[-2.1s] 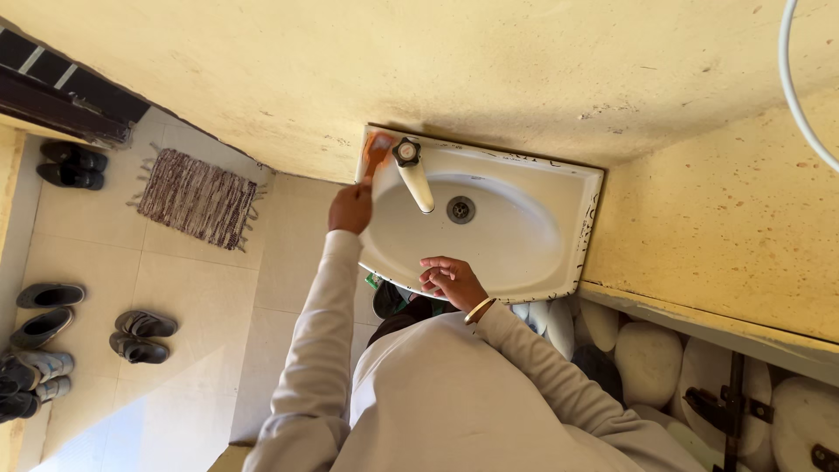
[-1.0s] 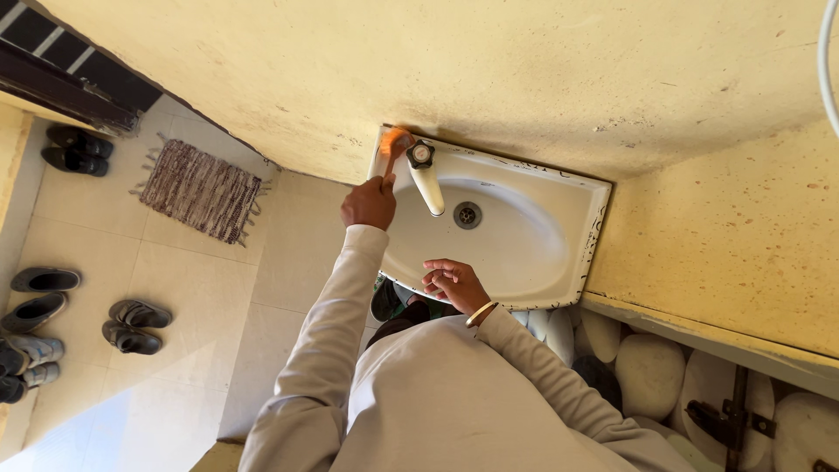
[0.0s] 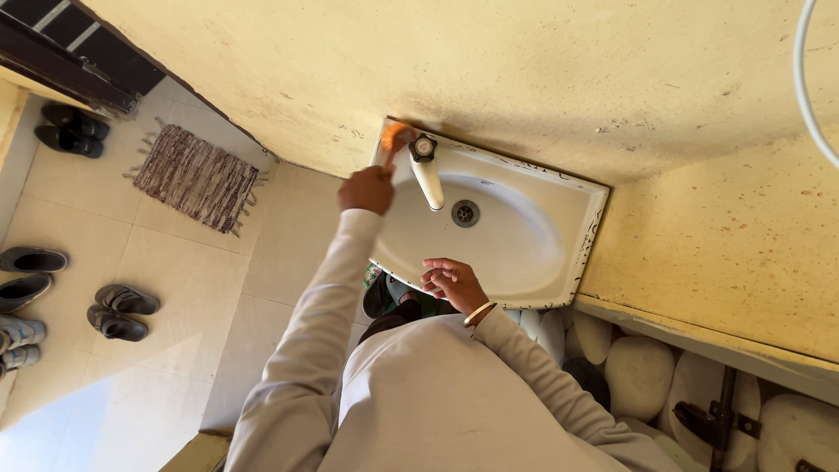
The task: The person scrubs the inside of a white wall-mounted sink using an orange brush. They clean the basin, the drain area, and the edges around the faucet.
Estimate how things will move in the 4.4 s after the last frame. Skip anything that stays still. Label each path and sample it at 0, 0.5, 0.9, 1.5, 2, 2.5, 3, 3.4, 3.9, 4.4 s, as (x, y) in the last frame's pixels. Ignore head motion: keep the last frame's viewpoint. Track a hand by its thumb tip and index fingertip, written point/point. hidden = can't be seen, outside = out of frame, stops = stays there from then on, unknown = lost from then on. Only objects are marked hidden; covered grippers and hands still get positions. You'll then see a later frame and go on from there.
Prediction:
orange scrub brush: (391, 151) (386, 154) (383, 148) (381, 160) (394, 185) (391, 184) (398, 190) (379, 215) (389, 215) (378, 225)
left hand: (388, 171)/(384, 182) (375, 163)/(378, 189) (382, 170)/(377, 185) (380, 186)/(384, 197) (396, 193)/(415, 201) (364, 234)/(357, 228) (362, 251)/(351, 243) (363, 253)/(351, 246) stops
right hand: (435, 275)/(425, 266) (443, 279)/(433, 267) (445, 279)/(436, 267) (436, 270)/(428, 260) (416, 228)/(406, 223) (405, 214)/(406, 210) (410, 219)/(415, 226) (408, 223)/(411, 246) (408, 230)/(414, 248) (405, 230)/(411, 255)

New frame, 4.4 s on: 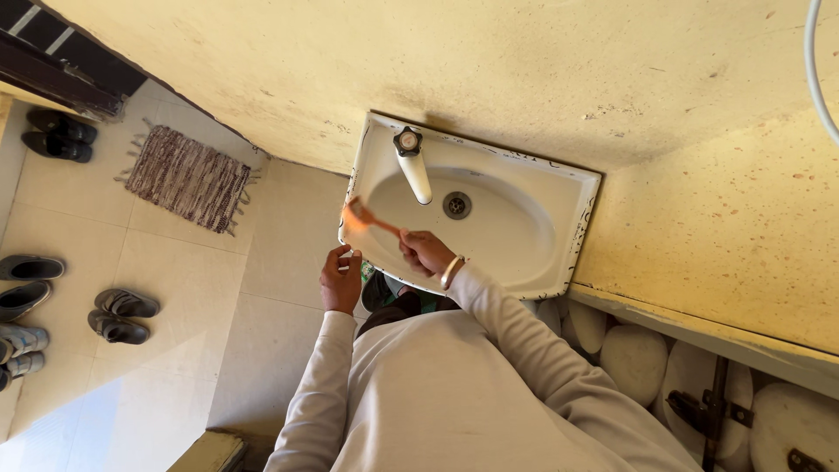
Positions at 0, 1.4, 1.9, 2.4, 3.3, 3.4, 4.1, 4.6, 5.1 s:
orange scrub brush: (375, 223) (373, 237) (376, 247) (399, 234) (411, 237) (401, 241) (401, 241) (398, 245) (399, 237)
left hand: (357, 253)/(348, 248) (349, 249)/(357, 264) stops
right hand: (402, 228)/(409, 252) (403, 241)/(413, 266) (401, 258)/(407, 273) (430, 241)/(438, 261) (431, 243)/(442, 261) (428, 244)/(439, 269) (423, 252)/(435, 276) (418, 256)/(432, 276) (418, 247)/(427, 265)

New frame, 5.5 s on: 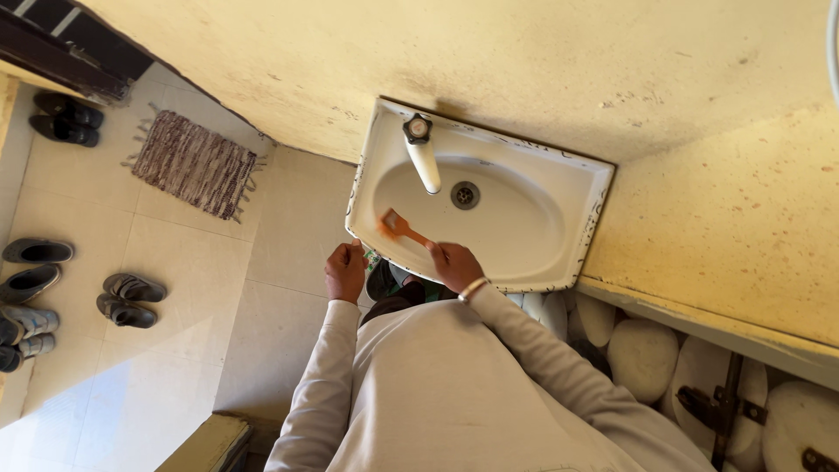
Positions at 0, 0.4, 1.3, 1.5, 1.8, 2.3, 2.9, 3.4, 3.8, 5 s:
orange scrub brush: (408, 232) (415, 236) (419, 235) (424, 227) (424, 230) (444, 230) (440, 241) (450, 245) (443, 247) (442, 228)
left hand: (358, 242)/(364, 257) (359, 241)/(365, 258) (357, 241)/(362, 257) (358, 241)/(363, 258) (357, 240)/(363, 256) (363, 239)/(368, 258) (364, 238)/(369, 254) (370, 235)/(375, 254) stops
right hand: (428, 242)/(435, 259) (437, 246)/(445, 264) (438, 244)/(453, 266) (440, 238)/(455, 260) (441, 239)/(445, 251) (460, 236)/(474, 261) (462, 245)/(478, 264) (471, 249)/(491, 270) (466, 251)/(487, 272) (455, 234)/(466, 255)

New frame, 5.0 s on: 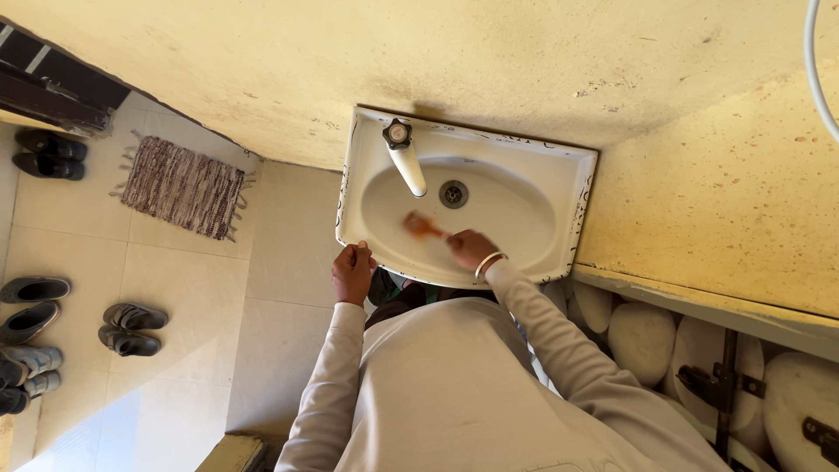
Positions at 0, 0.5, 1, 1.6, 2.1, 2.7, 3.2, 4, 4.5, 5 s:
orange scrub brush: (431, 229) (418, 234) (402, 234) (428, 214) (444, 218) (431, 244) (435, 250) (401, 233) (408, 231) (403, 208)
right hand: (445, 234)/(458, 254) (438, 239)/(447, 256) (423, 239)/(447, 258) (441, 219)/(449, 241) (458, 221)/(468, 249) (449, 242)/(472, 265) (456, 249)/(482, 270) (422, 237)/(447, 259) (427, 236)/(444, 258) (419, 217)/(434, 240)

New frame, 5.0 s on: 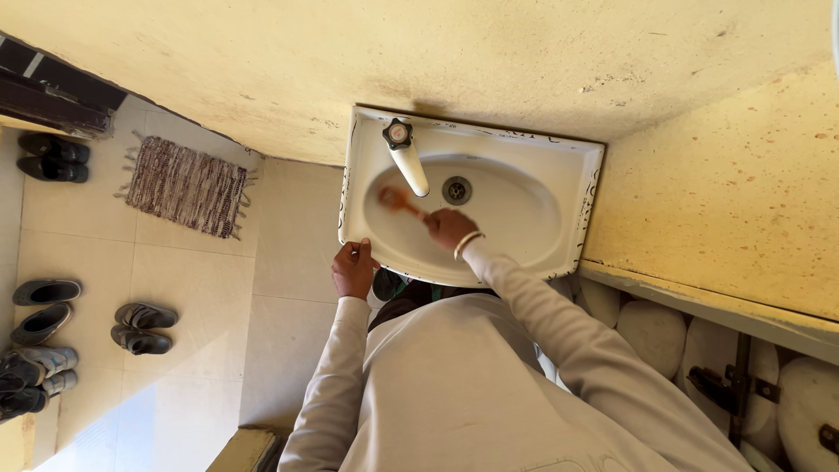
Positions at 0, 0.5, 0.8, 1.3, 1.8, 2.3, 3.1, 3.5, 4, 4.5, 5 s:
orange scrub brush: (405, 206) (410, 189) (403, 191) (405, 187) (420, 182) (448, 180) (478, 179) (478, 177) (477, 177) (441, 147) (509, 161)
right hand: (422, 215)/(438, 238) (429, 194)/(448, 206) (420, 199)/(438, 200) (430, 194)/(440, 194) (439, 189)/(447, 188) (458, 186)/(475, 194) (486, 185)/(503, 192) (490, 191)/(509, 199) (491, 192)/(507, 202) (454, 167)/(465, 185) (517, 187)/(515, 196)

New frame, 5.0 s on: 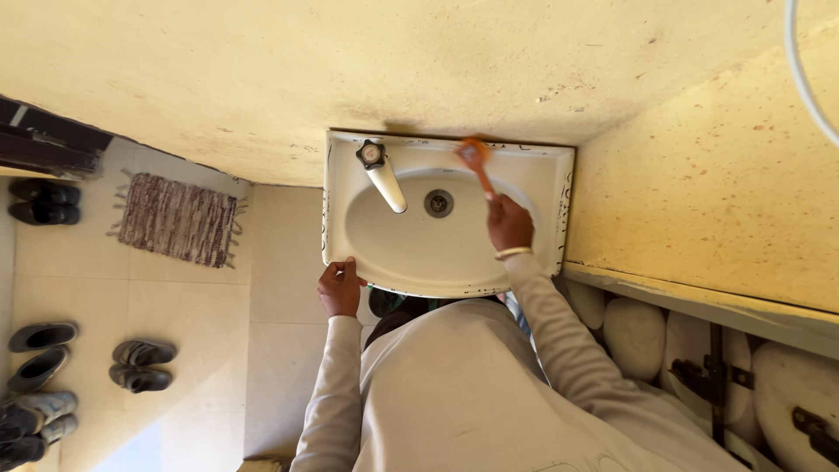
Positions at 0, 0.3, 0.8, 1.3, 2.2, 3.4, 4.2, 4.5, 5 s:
orange scrub brush: (480, 170) (467, 175) (498, 192) (529, 196) (524, 227) (488, 254) (466, 285) (523, 266) (497, 245)
left hand: (351, 258)/(356, 272) (399, 248)/(395, 258) (472, 233)/(465, 234) (474, 234)/(468, 237) (474, 251)/(468, 252) (442, 288)/(436, 288) (458, 296)/(451, 295) (451, 299)/(445, 298) (436, 294)/(428, 292)
right hand: (490, 195)/(492, 203) (474, 201)/(473, 213) (498, 221)/(489, 234) (530, 223)/(518, 238) (529, 249)/(519, 261) (500, 271)/(505, 252) (484, 305)/(479, 292) (532, 289)/(529, 274) (510, 258)/(501, 246)

